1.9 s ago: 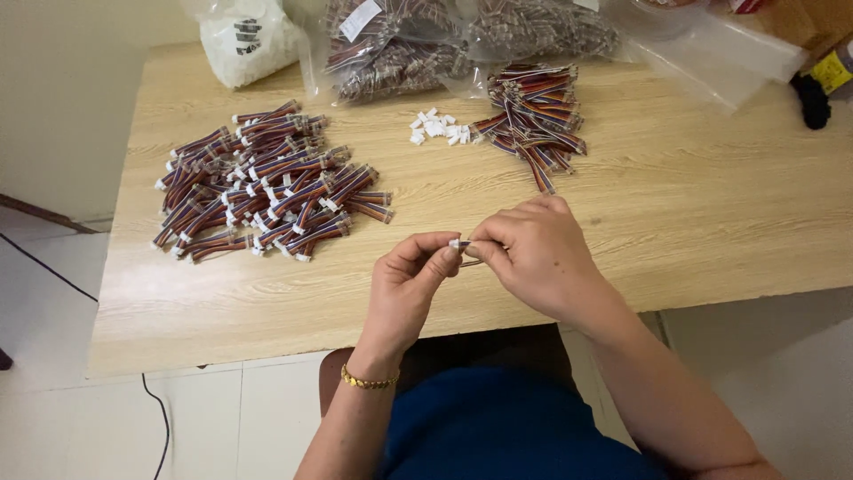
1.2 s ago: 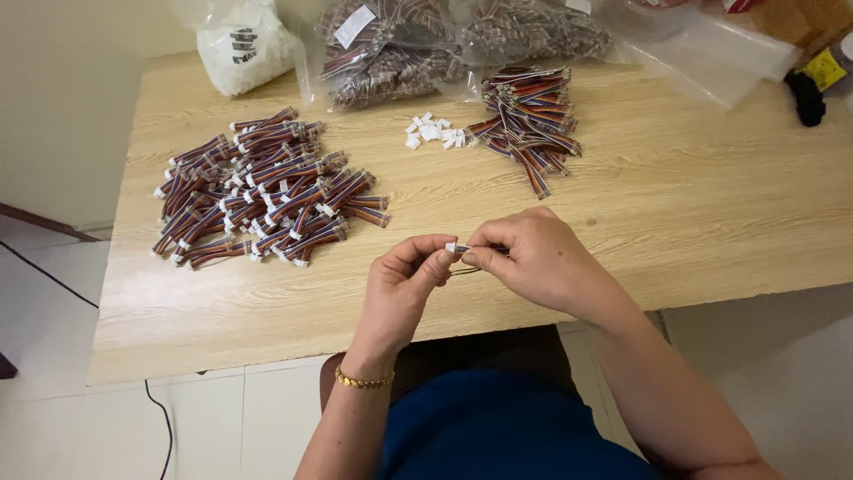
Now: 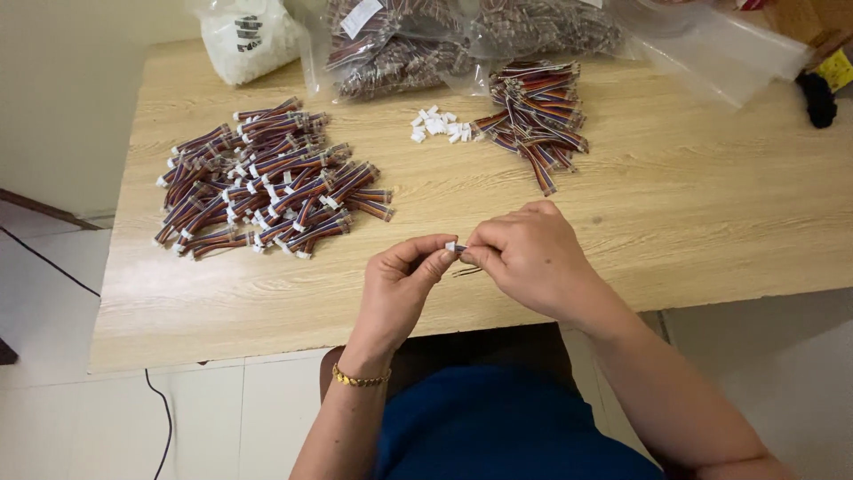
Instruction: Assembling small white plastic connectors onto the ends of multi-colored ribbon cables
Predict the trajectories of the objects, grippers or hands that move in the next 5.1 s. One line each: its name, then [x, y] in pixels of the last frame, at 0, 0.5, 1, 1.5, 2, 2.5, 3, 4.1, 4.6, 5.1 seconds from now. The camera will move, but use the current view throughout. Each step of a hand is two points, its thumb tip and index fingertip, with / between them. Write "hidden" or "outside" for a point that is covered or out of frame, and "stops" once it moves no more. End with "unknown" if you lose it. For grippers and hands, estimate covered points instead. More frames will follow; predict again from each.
small white plastic connector: [450, 247] [451, 249] [446, 239] [448, 238] [453, 241] [452, 240] [446, 240] [442, 233] [442, 235] [433, 228]
multi-colored ribbon cable: [465, 251] [464, 253] [475, 244] [474, 245] [474, 244] [465, 244] [456, 243] [462, 238] [454, 239] [461, 227]
left hand: [452, 254]/[454, 238] [457, 253]/[459, 239] [445, 245]/[449, 231] [450, 245]/[451, 231] [453, 246]/[458, 234] [451, 246]/[454, 233] [443, 242]/[450, 234] [437, 231]/[444, 221] [439, 234]/[446, 228] [425, 221]/[436, 215]
right hand: [466, 251]/[477, 258] [466, 252]/[479, 261] [472, 255]/[476, 255] [484, 254]/[488, 260] [473, 250]/[484, 255] [470, 241]/[476, 248] [456, 240]/[468, 251] [461, 249]/[471, 255] [456, 238]/[463, 254] [465, 240]/[470, 228]

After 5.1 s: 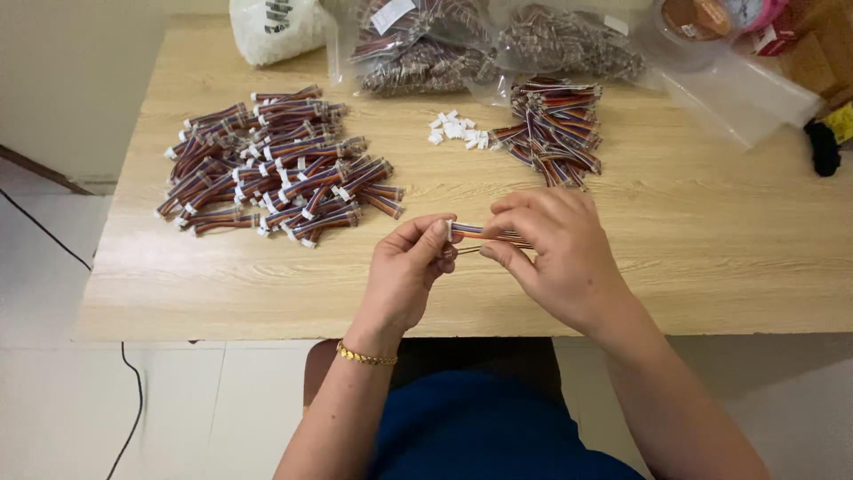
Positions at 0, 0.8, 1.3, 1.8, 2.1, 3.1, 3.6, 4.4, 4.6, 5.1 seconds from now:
right hand: [485, 246]/[491, 235] [475, 251]/[480, 250] [474, 252]/[475, 248] [472, 250]/[478, 247] [475, 241]/[477, 243] [468, 243]/[474, 248] [469, 236]/[478, 246] [479, 226]/[485, 241] stops

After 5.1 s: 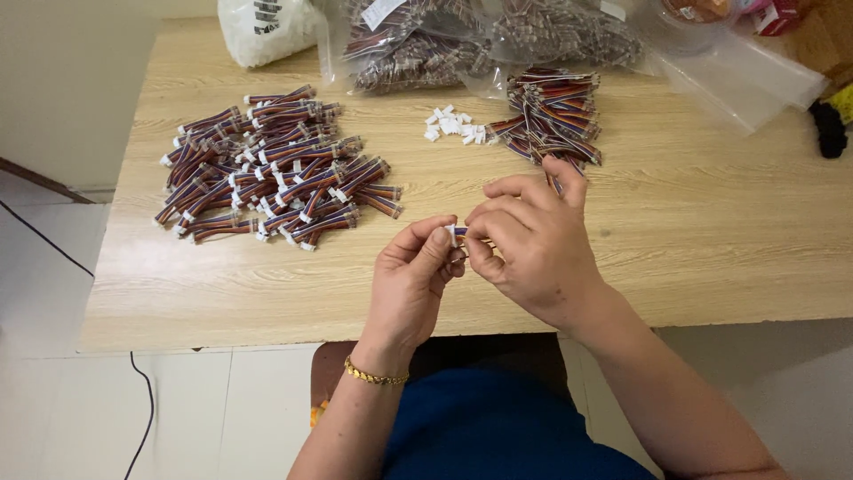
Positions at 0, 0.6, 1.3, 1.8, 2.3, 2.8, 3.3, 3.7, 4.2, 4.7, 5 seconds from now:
small white plastic connector: [452, 235] [454, 232] [432, 196] [435, 198] [418, 210] [441, 191] [456, 211] [464, 210] [477, 208] stops
multi-colored ribbon cable: [471, 237] [465, 234] [477, 208] [478, 208] [458, 219] [483, 207] [493, 232] [497, 231] stops
left hand: [442, 232]/[452, 221] [448, 230]/[455, 219] [440, 224]/[449, 214] [437, 223]/[444, 216] [473, 228]/[476, 232] [444, 226]/[450, 225] [462, 235]/[464, 227] [452, 235]/[456, 233] [462, 238]/[469, 231] [462, 239]/[467, 237] [458, 239]/[464, 237]
right hand: [473, 229]/[478, 240] [466, 229]/[474, 234] [506, 212]/[503, 204] [512, 212]/[508, 206] [494, 225]/[488, 218] [516, 216]/[514, 199] [476, 238]/[475, 240] [478, 239]/[482, 245] [480, 233]/[480, 234] [477, 237]/[480, 239] [473, 236]/[477, 239]

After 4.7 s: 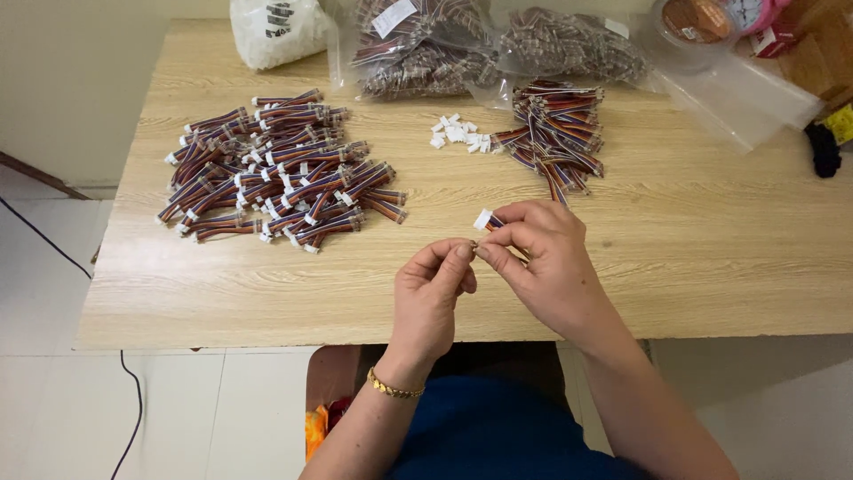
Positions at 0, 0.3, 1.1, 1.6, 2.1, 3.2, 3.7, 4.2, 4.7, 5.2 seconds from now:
small white plastic connector: [482, 220] [481, 218] [467, 234] [458, 246] [452, 250] [453, 249] [447, 248] [448, 246] [447, 241] [448, 235]
multi-colored ribbon cable: [507, 236] [504, 234] [488, 241] [480, 250] [476, 250] [475, 248] [467, 248] [468, 247] [463, 243] [461, 238]
left hand: [467, 247]/[471, 245] [463, 247]/[469, 245] [448, 237]/[453, 220] [453, 239]/[462, 237] [446, 250]/[455, 244] [447, 250]/[453, 247] [441, 250]/[447, 241] [443, 246]/[448, 239] [442, 238]/[445, 231] [446, 237]/[448, 229]
right hand: [483, 245]/[485, 247] [479, 245]/[483, 248] [476, 266]/[483, 271] [475, 273]/[481, 280] [481, 257]/[487, 267] [475, 250]/[492, 270] [470, 253]/[483, 269] [467, 252]/[481, 269] [469, 248]/[474, 263] [464, 241]/[473, 253]

